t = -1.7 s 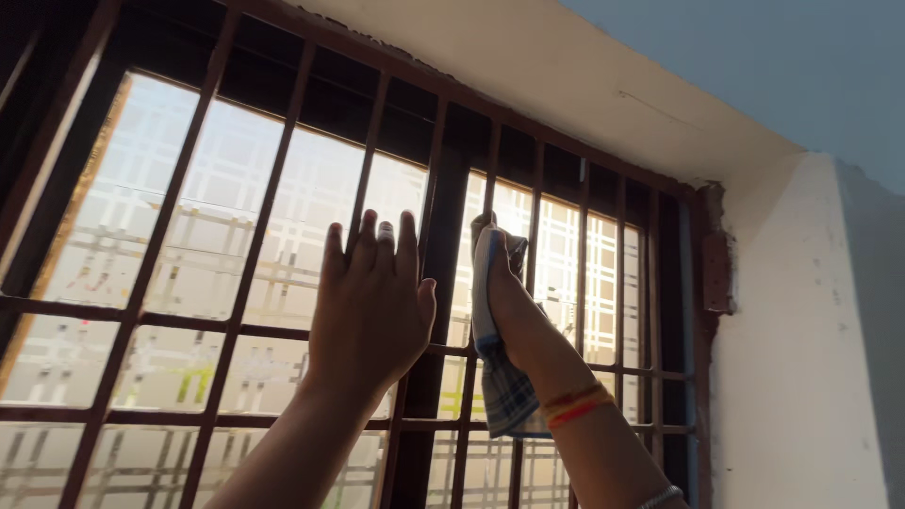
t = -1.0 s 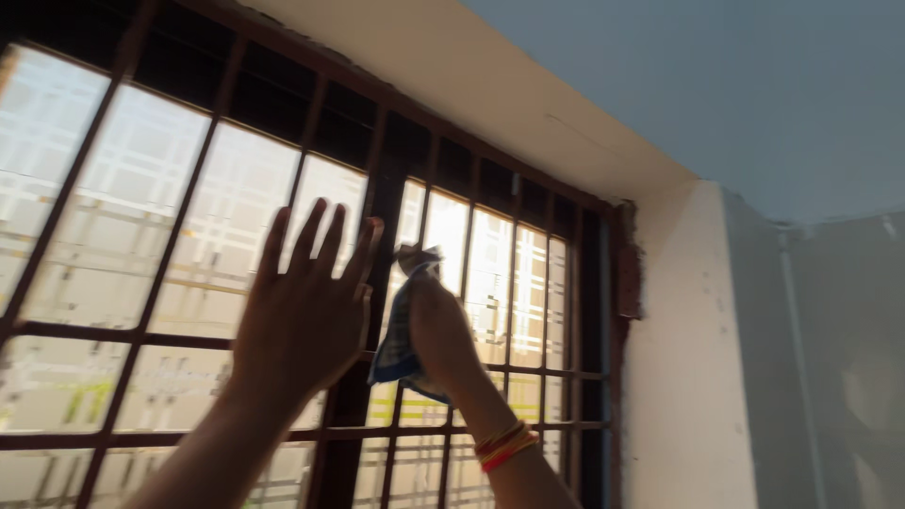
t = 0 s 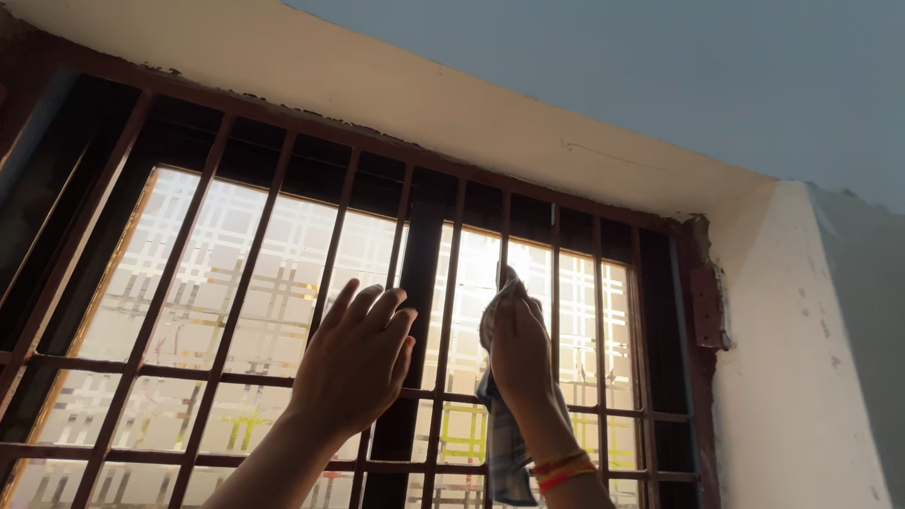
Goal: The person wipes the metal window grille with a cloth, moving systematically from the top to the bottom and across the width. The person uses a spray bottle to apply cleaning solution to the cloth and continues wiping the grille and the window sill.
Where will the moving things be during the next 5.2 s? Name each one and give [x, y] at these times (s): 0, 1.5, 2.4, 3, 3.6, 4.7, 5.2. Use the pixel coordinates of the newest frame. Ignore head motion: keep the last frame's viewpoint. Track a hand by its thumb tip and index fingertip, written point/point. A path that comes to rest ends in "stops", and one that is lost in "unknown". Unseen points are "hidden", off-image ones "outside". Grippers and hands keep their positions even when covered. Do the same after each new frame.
blue checked cloth: [502, 382] [467, 320] [504, 315] [504, 312] [526, 365] [551, 419] [576, 363]
left hand: [408, 335]/[406, 306] [417, 319]/[392, 262] [418, 332]/[406, 282] [407, 332]/[404, 286] [403, 336]/[404, 297] [431, 348]/[415, 309] [448, 357]/[446, 301]
right hand: [506, 299]/[493, 298] [474, 297]/[440, 298] [478, 331]/[482, 277] [486, 302]/[489, 276] [520, 349]/[515, 342] [558, 285]/[562, 320] [582, 283]/[595, 293]

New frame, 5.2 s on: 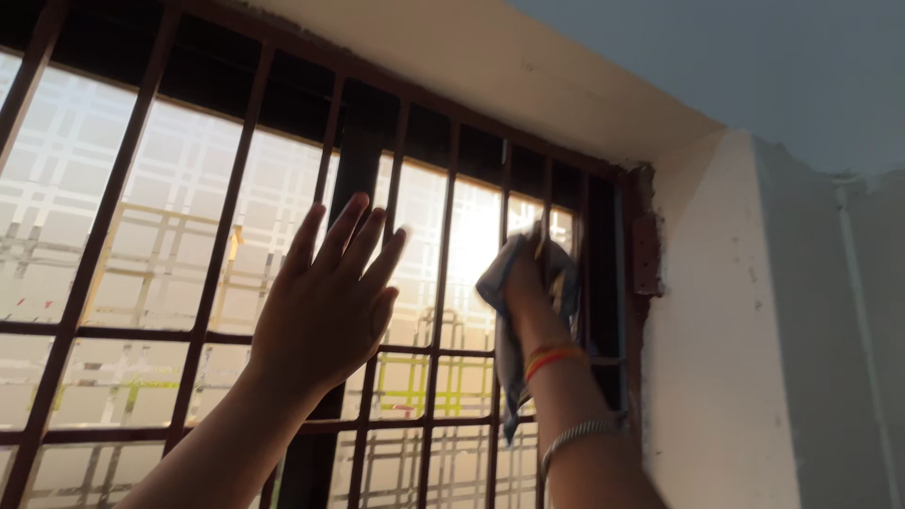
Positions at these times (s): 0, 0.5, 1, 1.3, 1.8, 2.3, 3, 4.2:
blue checked cloth: [518, 304] [536, 292] [517, 308] [496, 336] [480, 400] [463, 463] [454, 392] [425, 479]
left hand: [395, 287]/[394, 226] [386, 271]/[409, 225] [382, 267]/[398, 250] [379, 259]/[406, 245] [388, 353]/[392, 295] [379, 368]/[386, 306] [383, 371]/[387, 306] [374, 384]/[381, 321]
right hand: [530, 225]/[540, 238] [497, 227]/[490, 244] [486, 248]/[495, 246] [490, 287]/[488, 320] [460, 408]/[488, 377] [448, 495]/[422, 430] [398, 389]/[420, 345] [349, 499]/[349, 439]

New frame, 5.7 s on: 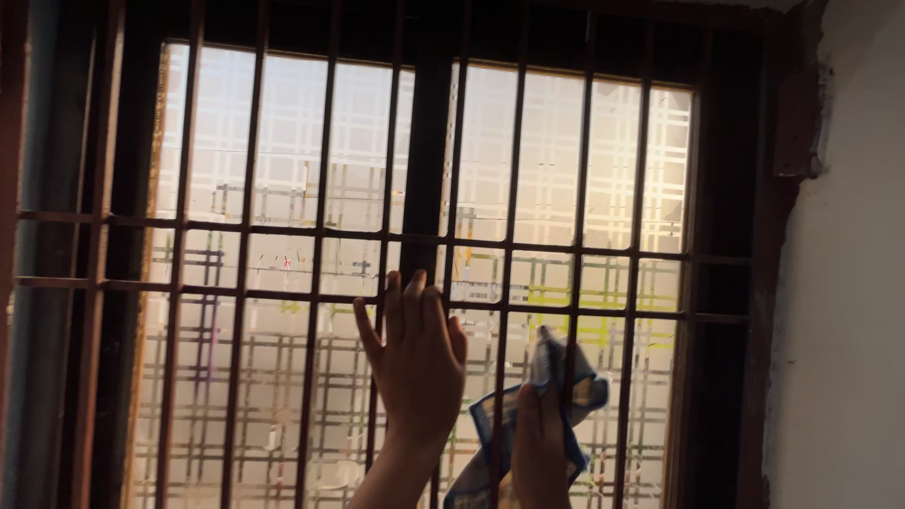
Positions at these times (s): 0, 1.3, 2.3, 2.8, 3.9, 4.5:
blue checked cloth: [534, 417] [588, 338] [592, 399] [606, 368] [617, 470] [635, 372]
left hand: [451, 319]/[433, 292] [437, 332]/[415, 301] [438, 330]/[417, 293] [446, 335]/[424, 298] [513, 327]/[516, 301] [501, 325]/[519, 315]
right hand: [526, 394]/[539, 374] [554, 324]/[578, 284] [586, 398]/[572, 385] [601, 337]/[590, 309] [602, 418]/[658, 427] [581, 346]/[632, 320]

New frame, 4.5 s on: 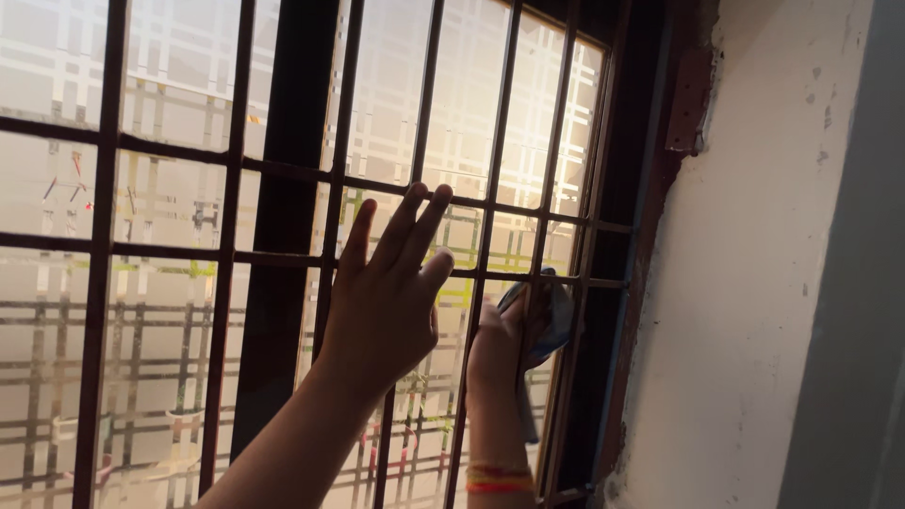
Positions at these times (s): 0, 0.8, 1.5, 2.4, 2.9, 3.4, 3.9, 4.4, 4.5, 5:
blue checked cloth: [539, 325] [462, 396] [570, 240] [565, 284] [574, 329] [517, 352] [519, 421] [527, 358] [515, 396] [570, 204]
left hand: [417, 276]/[439, 265] [418, 282]/[440, 267] [423, 274]/[428, 263] [417, 251]/[442, 200] [415, 236]/[443, 192] [415, 237]/[444, 192] [424, 232]/[449, 192] [426, 235]/[450, 193] [427, 237]/[451, 194] [389, 232]/[423, 191]
right hand: [491, 301]/[537, 275] [492, 372]/[524, 317] [565, 169]/[559, 160] [571, 235]/[543, 210] [545, 322]/[576, 288] [511, 336]/[515, 302] [530, 381]/[518, 372] [525, 345]/[502, 364] [518, 377]/[500, 397] [556, 208]/[565, 175]

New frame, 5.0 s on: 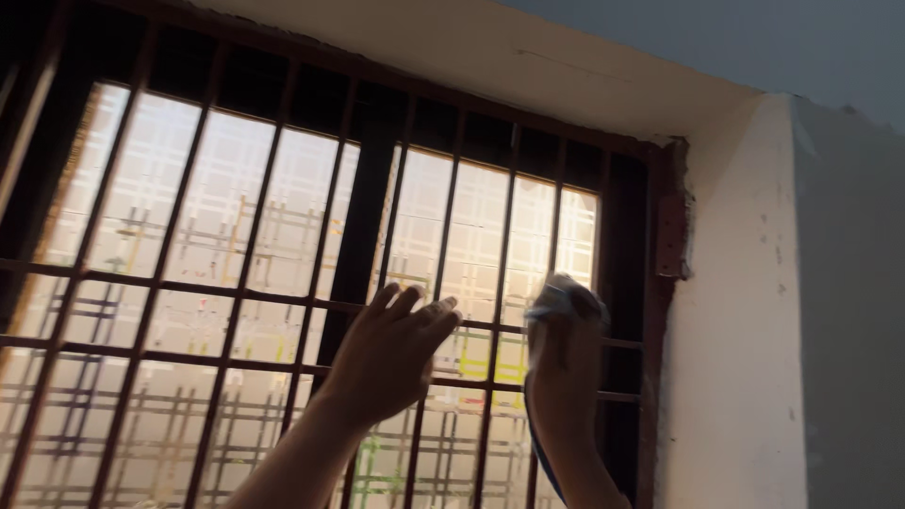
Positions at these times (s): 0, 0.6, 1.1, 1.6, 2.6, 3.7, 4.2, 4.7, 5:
blue checked cloth: [566, 318] [467, 437] [475, 364] [414, 350] [408, 345] [409, 426] outside [408, 438] outside
left hand: [424, 340]/[450, 309] [358, 306]/[370, 269] [350, 309]/[367, 281] [351, 315]/[364, 280] [345, 327]/[365, 281] [339, 374]/[340, 314] [331, 430]/[336, 361] [334, 443]/[337, 378] [335, 443]/[338, 383]
right hand: [554, 321]/[560, 294] [439, 451]/[458, 421] [467, 357]/[469, 328] [370, 402]/[380, 369] [446, 319]/[383, 323] [427, 450]/[404, 435] outside [420, 464]/[390, 460] [407, 508]/outside

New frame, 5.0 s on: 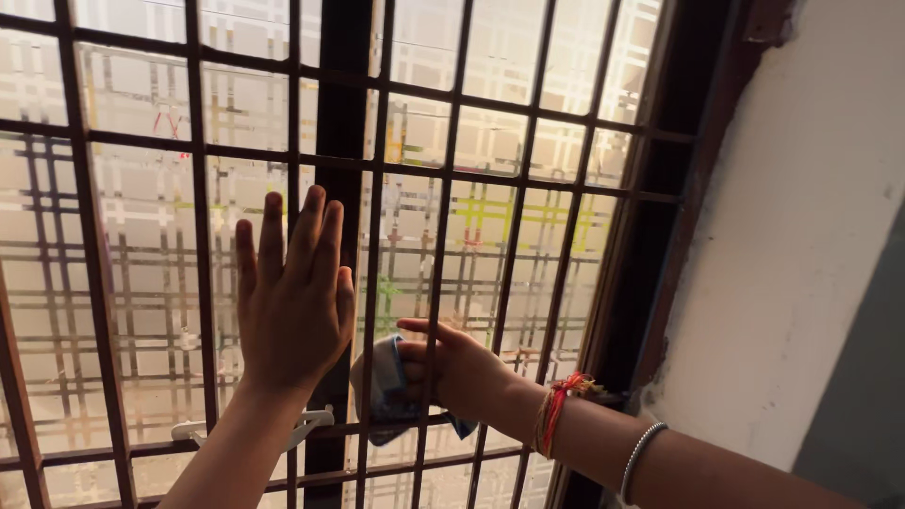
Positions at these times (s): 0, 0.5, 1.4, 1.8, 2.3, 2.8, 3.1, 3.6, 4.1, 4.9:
blue checked cloth: [393, 386] [468, 311] [407, 347] [422, 388] [420, 389] [453, 400] [488, 302] [493, 369] [504, 334] [500, 390]
left hand: [340, 268]/[332, 200] [335, 276]/[326, 210] [329, 287]/[328, 233] [332, 296]/[330, 242] [329, 308]/[330, 249] [355, 314]/[331, 248] [369, 302]/[341, 236] [367, 313]/[348, 243] [374, 315]/[356, 247] [412, 329]/[393, 261]
right hand: [424, 332]/[399, 337] [452, 341]/[447, 287] [387, 377]/[390, 350] [397, 411]/[386, 409] [393, 378]/[393, 353] [472, 358]/[486, 352] [458, 286]/[466, 273] [464, 313]/[480, 330] [473, 289]/[473, 286] [538, 362]/[541, 361]

